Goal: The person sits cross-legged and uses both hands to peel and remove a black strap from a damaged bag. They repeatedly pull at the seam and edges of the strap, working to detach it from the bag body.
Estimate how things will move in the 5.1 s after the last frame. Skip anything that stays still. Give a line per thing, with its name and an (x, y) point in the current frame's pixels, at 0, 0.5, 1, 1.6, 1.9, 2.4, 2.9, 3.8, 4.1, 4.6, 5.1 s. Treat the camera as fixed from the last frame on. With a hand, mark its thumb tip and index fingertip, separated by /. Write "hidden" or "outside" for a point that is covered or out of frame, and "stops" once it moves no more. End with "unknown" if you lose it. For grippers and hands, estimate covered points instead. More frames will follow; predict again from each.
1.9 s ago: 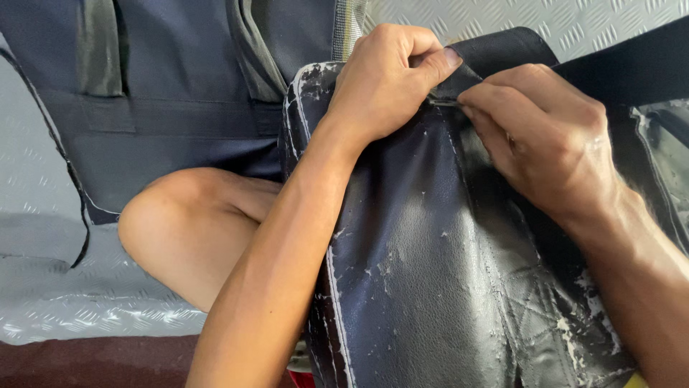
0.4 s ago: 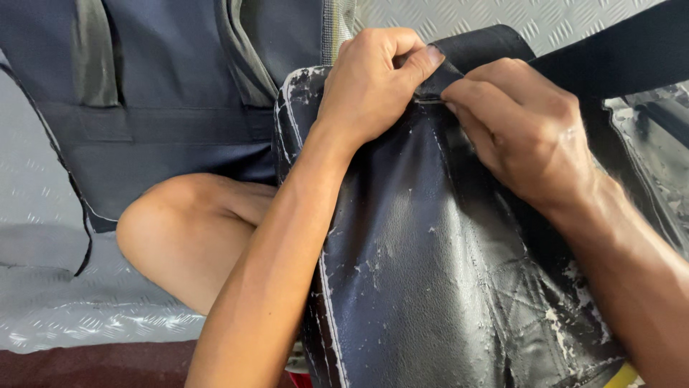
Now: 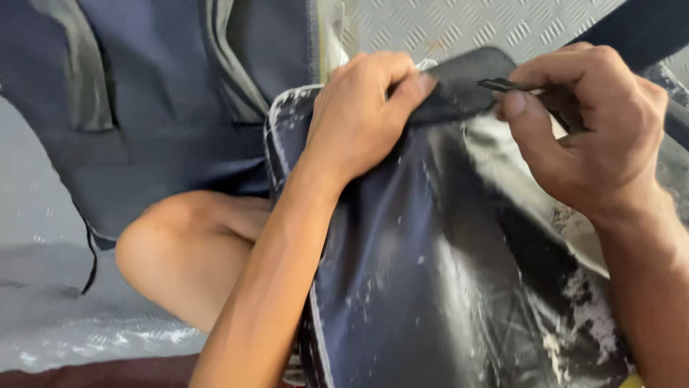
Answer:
peeling black leather bag: (452, 259) (462, 260) (463, 230) (458, 223) (449, 221) (450, 224) (449, 224) (453, 214) (455, 212) (455, 214) (455, 219)
black webbing strap: (468, 84) (475, 131) (488, 129) (497, 113) (501, 104) (505, 101) (504, 98) (513, 89) stops
small razor blade: (497, 85) (491, 142) (484, 194) (467, 191) (473, 192) (459, 182) (454, 181) (472, 174) (463, 170) (463, 169) (457, 166)
left hand: (434, 76)/(406, 93) (435, 181)/(416, 155) (442, 170)/(409, 162) (463, 151)/(416, 149) (474, 138)/(421, 146) (475, 130)/(438, 143) (471, 129)/(442, 139) (470, 112)/(452, 114) (467, 111)/(457, 103) (465, 114)/(447, 114) (461, 115)/(441, 122)
right hand: (516, 91)/(531, 74) (503, 119)/(512, 106) (509, 199)/(509, 175) (504, 196)/(495, 172) (500, 203)/(490, 175) (494, 194)/(474, 164) (488, 191)/(472, 161) (506, 180)/(490, 151) (501, 188)/(483, 154) (501, 177)/(485, 151) (483, 169)/(476, 147)

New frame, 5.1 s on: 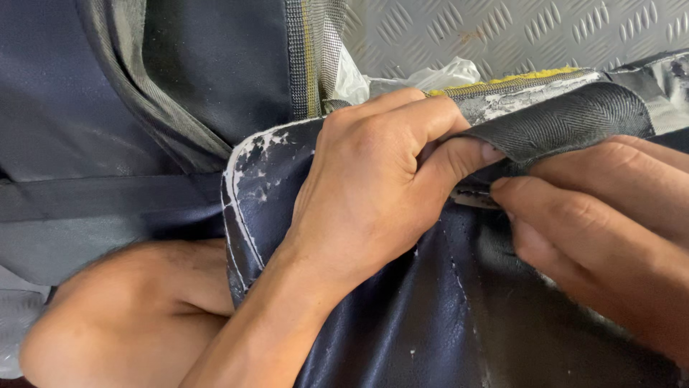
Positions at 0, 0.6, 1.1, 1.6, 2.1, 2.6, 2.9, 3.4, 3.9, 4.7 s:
peeling black leather bag: (468, 275) (474, 266) (472, 265) (470, 266) (472, 264) (469, 263) (469, 263) (470, 260) (471, 260) (495, 283)
black webbing strap: (565, 124) (567, 115) (563, 116) (554, 117) (547, 118) (536, 117) (535, 118) (531, 117) (521, 118) (501, 177)
small razor blade: (476, 197) (498, 186) (490, 188) (490, 189) (508, 188) (485, 187) (480, 186) (488, 183) (481, 183) (569, 180)
left hand: (493, 144)/(464, 144) (489, 136)/(463, 135) (491, 132)/(462, 133) (479, 132)/(453, 134) (466, 138)/(449, 135) (457, 134)/(446, 127) (455, 133)/(437, 129) (452, 130)/(435, 127) (449, 130)/(431, 129) (473, 249)/(443, 189)
right hand: (507, 201)/(505, 183) (536, 197)/(524, 165) (528, 203)/(520, 178) (536, 204)/(526, 180) (545, 201)/(538, 175) (519, 207)/(517, 184) (520, 203)/(514, 175) (523, 197)/(519, 171) (516, 198)/(508, 168) (568, 191)/(576, 161)

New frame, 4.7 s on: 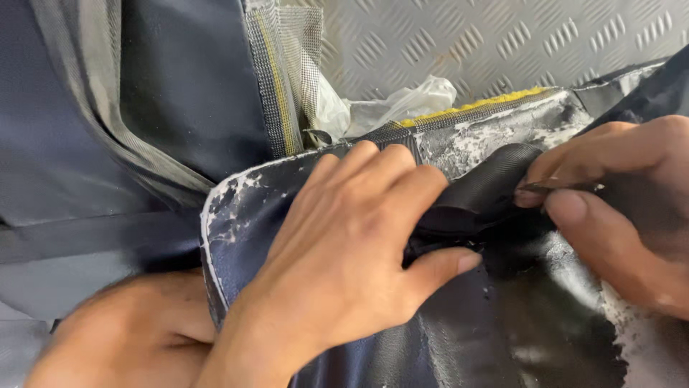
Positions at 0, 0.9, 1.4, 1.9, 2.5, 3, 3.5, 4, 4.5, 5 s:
peeling black leather bag: (484, 296) (463, 284) (465, 285) (464, 283) (469, 276) (472, 274) (465, 275) (470, 268) (468, 270) (479, 263)
black webbing strap: (484, 191) (501, 169) (501, 164) (503, 160) (502, 148) (498, 140) (508, 140) (523, 119) (522, 114) (533, 107)
small razor blade: (554, 188) (480, 224) (472, 217) (471, 212) (483, 202) (481, 195) (452, 219) (457, 201) (447, 198) (466, 187)
left hand: (462, 262)/(429, 205) (448, 198)/(418, 188) (455, 191)/(428, 179) (455, 187)/(429, 173) (460, 171)/(431, 162) (444, 171)/(434, 148) (473, 172)/(447, 157) (486, 155)/(466, 143) (475, 149)/(465, 145) (491, 128)/(479, 122)
right hand: (555, 199)/(560, 169) (508, 236)/(501, 208) (505, 218)/(497, 195) (504, 216)/(492, 191) (505, 201)/(497, 176) (503, 193)/(501, 176) (480, 217)/(475, 192) (491, 196)/(475, 174) (484, 194)/(467, 175) (495, 185)/(485, 167)

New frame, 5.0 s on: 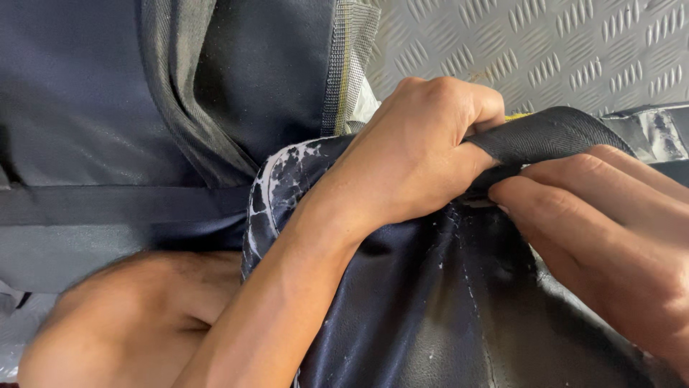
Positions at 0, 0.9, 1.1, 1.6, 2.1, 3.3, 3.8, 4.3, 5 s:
black webbing strap: (549, 135) (547, 126) (540, 126) (539, 125) (543, 122) (542, 164) (550, 156) (548, 151) (546, 144)
small razor blade: (478, 202) (468, 198) (480, 191) (483, 188) (461, 195) (533, 225) hidden hidden hidden
left hand: (507, 148)/(495, 141) (505, 146)/(495, 142) (493, 141)/(490, 138) (496, 137)/(488, 135) (488, 141)/(492, 135) (493, 204)/(463, 178) (503, 179)/(476, 164) (497, 174)/(477, 163) (502, 166)/(468, 154)
right hand: (504, 203)/(500, 185) (505, 202)/(493, 180) (501, 197)/(492, 172) (519, 197)/(497, 173) (518, 213)/(477, 178) (551, 244)/(560, 216) (522, 234)/(516, 200) (517, 227)/(508, 196) (531, 232)/(514, 192)

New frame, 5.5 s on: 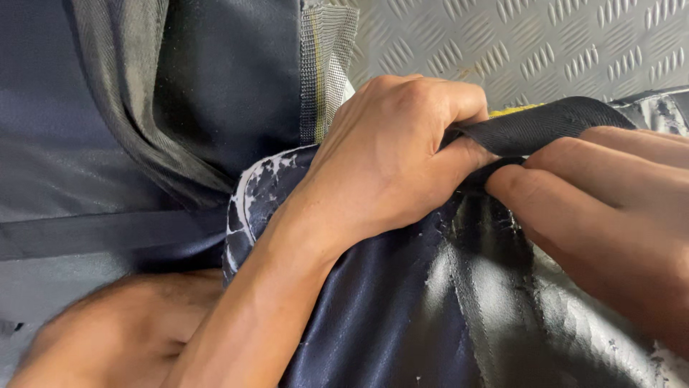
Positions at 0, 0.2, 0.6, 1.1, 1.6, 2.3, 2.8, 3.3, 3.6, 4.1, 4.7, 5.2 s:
peeling black leather bag: (474, 269) (477, 270) (476, 269) (478, 269) (480, 268) (478, 266) (479, 265) (481, 263) (476, 267) (479, 271) (482, 264) (487, 261)
black webbing strap: (544, 125) (544, 126) (543, 121) (536, 120) (532, 117) (519, 110) (515, 107) (513, 104) (516, 120) (538, 113) (542, 94) (535, 90)
small razor blade: hidden hidden hidden hidden hidden hidden hidden hidden (469, 184) (506, 199) (474, 174) (474, 161)
left hand: (483, 145)/(458, 145) (493, 142)/(466, 134) (485, 138)/(466, 134) (485, 139)/(471, 123) (487, 131)/(458, 118) (475, 126)/(454, 121) (475, 123)/(458, 118) (470, 126)/(453, 114) (471, 138)/(459, 127) (482, 139)/(432, 138) (483, 106)/(443, 116) (492, 96)/(439, 105)
right hand: (518, 210)/(497, 178) (539, 214)/(515, 178) (521, 207)/(498, 173) (528, 200)/(507, 175) (533, 200)/(509, 161) (503, 170)/(504, 154) (499, 173)/(505, 160) (493, 171)/(501, 157) (490, 195)/(498, 170) (522, 202)/(525, 175) (501, 178)/(493, 152) (500, 160)/(495, 145)

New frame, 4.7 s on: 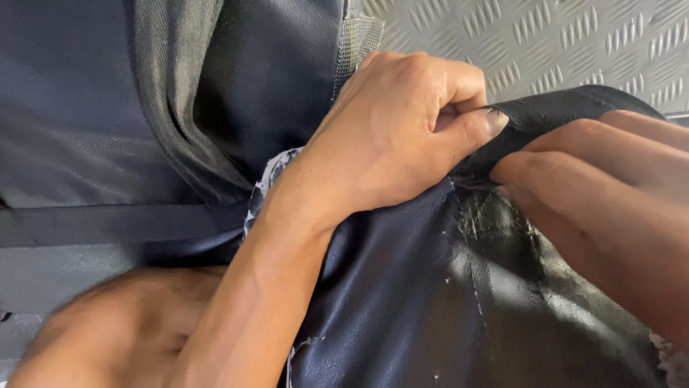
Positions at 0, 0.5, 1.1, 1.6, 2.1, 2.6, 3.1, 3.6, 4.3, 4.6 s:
peeling black leather bag: (484, 275) (488, 272) (490, 276) (491, 275) (492, 275) (491, 274) (491, 274) (480, 299) (404, 177) (398, 142)
black webbing strap: (549, 113) (543, 109) (538, 101) (540, 110) (532, 111) (517, 104) (510, 101) (494, 132) outside outside
small razor blade: (479, 186) (480, 174) (478, 168) (511, 171) (503, 172) (484, 162) (476, 161) hidden hidden hidden
left hand: (492, 122)/(451, 129) (501, 112)/(448, 118) (508, 105)/(456, 120) (506, 104)/(463, 116) (492, 100)/(454, 117) (481, 95)/(452, 106) (476, 89)/(451, 101) (425, 97)/(405, 105) (355, 45)/outside (332, 32)/outside
right hand: (505, 191)/(499, 166) (504, 174)/(502, 159) (505, 172)/(505, 161) (532, 171)/(535, 160) (518, 175)/(527, 162) (508, 168)/(519, 157) (500, 169)/(508, 153) (430, 203)/(446, 184) (374, 60)/(386, 42) (438, 66)/(452, 50)

